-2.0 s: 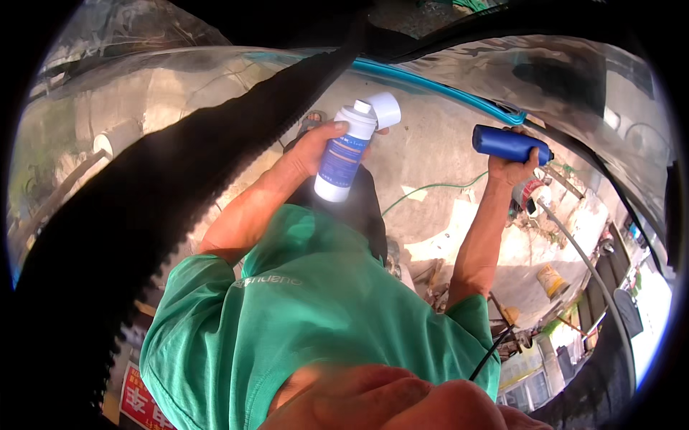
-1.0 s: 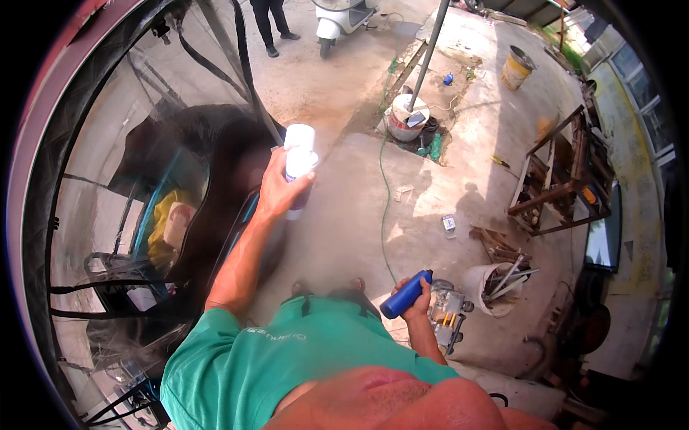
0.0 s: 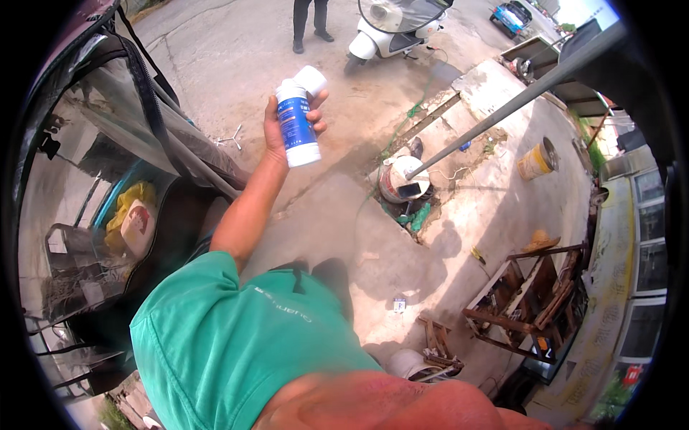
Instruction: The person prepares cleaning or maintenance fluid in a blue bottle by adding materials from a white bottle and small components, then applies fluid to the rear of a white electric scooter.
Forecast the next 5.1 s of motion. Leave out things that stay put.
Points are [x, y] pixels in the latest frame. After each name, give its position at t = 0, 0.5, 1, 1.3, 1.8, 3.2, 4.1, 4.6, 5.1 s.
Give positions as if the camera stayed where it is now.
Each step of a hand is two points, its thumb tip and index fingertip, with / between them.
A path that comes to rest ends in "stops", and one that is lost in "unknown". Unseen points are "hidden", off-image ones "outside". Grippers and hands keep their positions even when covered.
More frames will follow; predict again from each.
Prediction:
white bottle with blue label: [297, 127] [320, 96] [307, 79] [318, 69] [311, 45] [330, 15] [305, 19] stops
white plastic cap: [310, 81] [330, 64] [303, 56] [322, 45] [311, 30] [342, 7] [309, 7] stops
blue bottle: [374, 335] [403, 276] [427, 214] [407, 189] [395, 137] [357, 10] [370, 54] [377, 80] [378, 88]
black nozzle cap: [388, 304] [404, 268] [427, 192] [413, 167] [392, 131] outside hidden hidden hidden
left hand: [267, 95]/[311, 84] [302, 70]/[329, 64] [291, 60]/[302, 62] [306, 50]/[316, 52] [301, 32]/[311, 36] [333, 7]/[336, 16] [307, 11]/[308, 15] [302, 12]/[302, 16] [302, 13]/[303, 16]
right hand: [389, 325]/[388, 328] [396, 278]/[399, 282] [420, 202]/[421, 206] [399, 190]/[401, 195] [390, 140]/[392, 144] outside/[357, 6] [376, 99]/[381, 105] [370, 79]/[373, 83] [371, 85]/[375, 92]

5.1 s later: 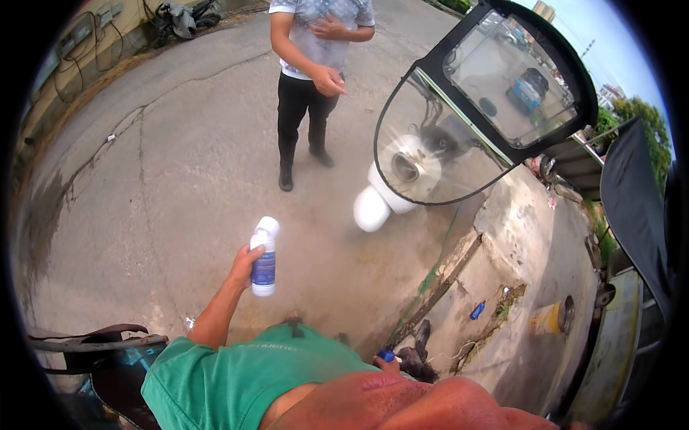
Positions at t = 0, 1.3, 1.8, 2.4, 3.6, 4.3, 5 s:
white bottle with blue label: [263, 266] [318, 263] [451, 305] [499, 267] [550, 209] [540, 161] [528, 129]
white plastic cap: [268, 227] [332, 227] [473, 289] [513, 268] [555, 204] [543, 157] [524, 122]
blue bottle: [384, 357] [384, 386] [461, 340] [502, 288] [547, 218] [539, 174] [520, 124]
black nozzle cap: hidden [395, 371] [479, 322] [515, 276] [551, 208] [540, 165] [517, 114]
left hand: [262, 248]/[266, 245] [324, 246]/[325, 243] [463, 305]/[459, 295] [504, 274]/[505, 271] [554, 211]/[553, 207] [544, 163]/[542, 159] [531, 128]/[524, 126]
right hand: [375, 356]/[380, 358] [384, 374]/[384, 379] [469, 328]/[465, 327] [513, 279]/[503, 277] [552, 210]/[545, 210] [541, 166]/[534, 167] [519, 116]/[515, 119]

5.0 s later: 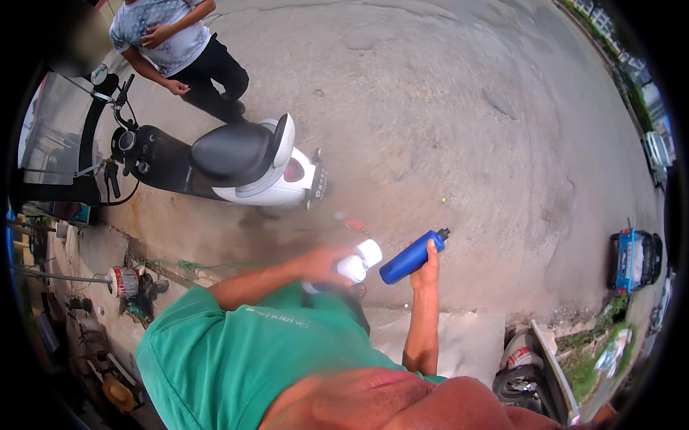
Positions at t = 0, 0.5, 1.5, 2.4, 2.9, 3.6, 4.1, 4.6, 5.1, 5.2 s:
white bottle with blue label: [334, 275] [388, 214] [444, 129] [345, 212] [343, 242] [344, 240] [349, 245] stops
white plastic cap: [368, 254] [420, 188] [437, 105] [319, 193] [329, 228] [340, 231] stops
blue bottle: [411, 258] [434, 192] [429, 114] [457, 212] [469, 203] [346, 205] [355, 194] [348, 198] [341, 203] [340, 203]
black nozzle cap: [444, 233] [451, 170] [423, 88] hidden hidden [333, 208] [344, 203] [337, 203] [331, 204] [332, 205]
left hand: [348, 287]/[360, 263] [405, 231]/[412, 207] [451, 140]/[432, 127] [353, 212]/[334, 205] [347, 228]/[338, 229] [351, 241]/[345, 237] [345, 232]/[342, 232] [331, 208]/[329, 207] [329, 203]/[329, 204] [327, 202]/[330, 205]
right hand: [433, 240]/[422, 237] [442, 180]/[432, 180] [426, 98]/[416, 105] [432, 217]/[441, 223] [449, 211]/[453, 214] [344, 212]/[339, 205] [354, 203]/[347, 195] [348, 203]/[340, 197] [343, 207]/[333, 205] [343, 207]/[334, 206]

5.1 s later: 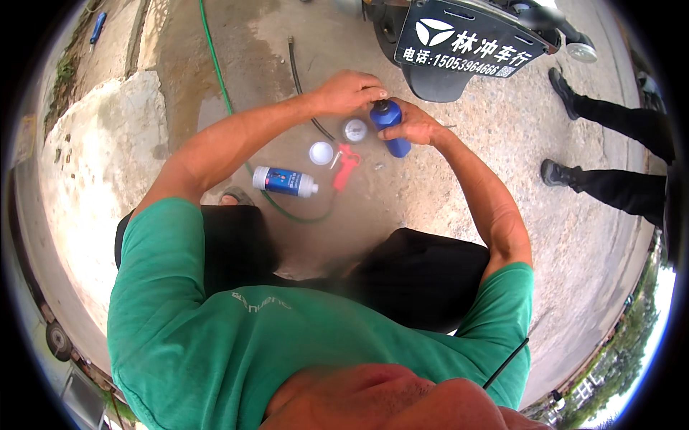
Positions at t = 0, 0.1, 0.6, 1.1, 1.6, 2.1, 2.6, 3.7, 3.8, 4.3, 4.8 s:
blue bottle: [391, 128] [389, 128] [396, 129] [410, 134] [407, 141] [404, 151] [418, 132] [409, 122] [409, 113] [402, 123] [401, 131]
black nozzle cap: [380, 104] [379, 106] [411, 88] [407, 84] [404, 93] [400, 101] hidden hidden hidden [413, 125] [415, 126]
black and red label: hidden hidden hidden [394, 134] [391, 144] [389, 153] [401, 132] [386, 118] [383, 114] [385, 116] [361, 143]
left hand: [385, 97]/[379, 99] [385, 90]/[376, 101] [385, 82]/[380, 91] [394, 119]/[401, 102] [394, 129]/[396, 113] [395, 127]/[390, 125] [392, 140]/[390, 131] [382, 110]/[378, 108] [380, 103]/[375, 101] [378, 98]/[376, 95] [357, 122]/[357, 120]
right hand: [382, 136]/[380, 109] [381, 139]/[378, 111] [408, 114]/[392, 98] [420, 88]/[392, 101] [412, 97]/[391, 109] [404, 105]/[385, 122] [425, 88]/[404, 97] [407, 109]/[417, 94] [404, 111]/[415, 88] [394, 136]/[405, 107] [394, 137]/[400, 114]

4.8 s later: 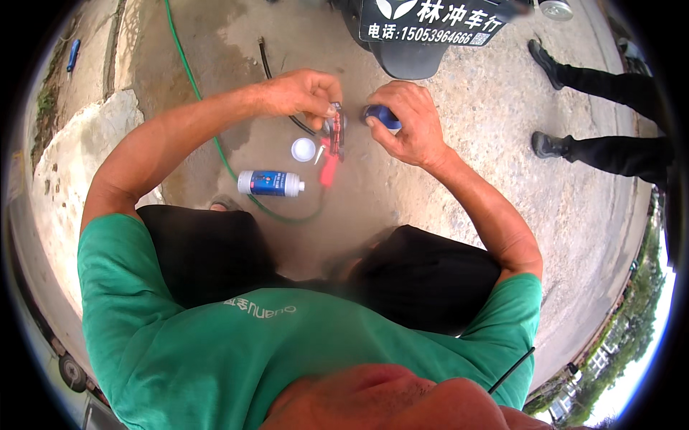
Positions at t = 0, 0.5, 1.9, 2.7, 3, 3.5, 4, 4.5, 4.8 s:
black nozzle cap: [395, 109] [397, 110] [397, 110] [397, 110] [397, 110] hidden hidden hidden [374, 97]
black and red label: [336, 129] [331, 135] [343, 107] [331, 141] [346, 169] [341, 177] stops
small clear tube: hidden [325, 148] [349, 112] [356, 152] hidden hidden hidden hidden hidden
left hand: [333, 110]/[333, 109] [332, 127]/[331, 126] [336, 108]/[327, 109] [324, 132]/[320, 136] [320, 121]/[315, 118] [387, 122]/[403, 110] [378, 120]/[383, 112] [367, 128]/[376, 111] [375, 117]/[362, 98]
right hand: [374, 121]/[376, 98] [337, 137]/[344, 136] [348, 117]/[357, 111] [338, 144]/[336, 141] [363, 164]/[352, 158] [381, 131]/[386, 98] [371, 127]/[377, 96] [366, 129]/[372, 95] [365, 127]/[373, 92]

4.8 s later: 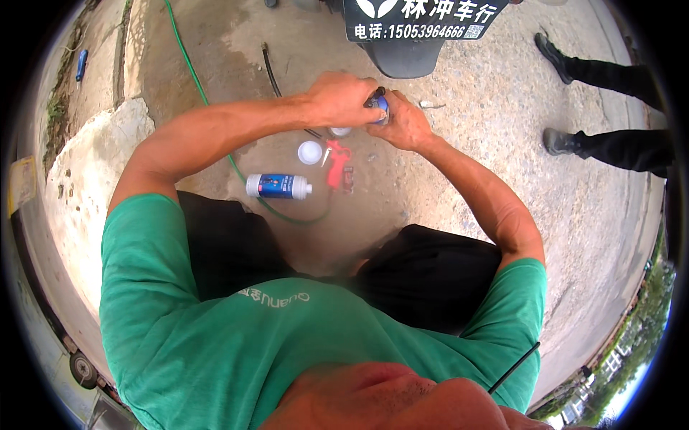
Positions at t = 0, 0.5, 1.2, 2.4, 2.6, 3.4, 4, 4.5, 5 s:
black nozzle cap: [376, 98] hidden hidden [357, 118] [392, 103] [332, 91] [350, 148] [357, 154] [350, 170]
small white seal disc: hidden hidden hidden hidden hidden [331, 94] [332, 111] [332, 123] hidden
left hand: [377, 118]/[365, 99] [364, 117]/[366, 102] [358, 121]/[371, 103] [352, 123]/[372, 112] [377, 112]/[377, 97] [329, 82]/[341, 96] [340, 158]/[346, 141] [318, 124]/[325, 121] [329, 94]/[334, 88]
right hand: [369, 128]/[376, 93] [368, 127]/[374, 94] [367, 129]/[372, 94] [367, 128]/[369, 94] [376, 127]/[380, 97] [402, 131]/[402, 98] [358, 141]/[343, 154] [367, 156]/[341, 148] [350, 179]/[340, 167]

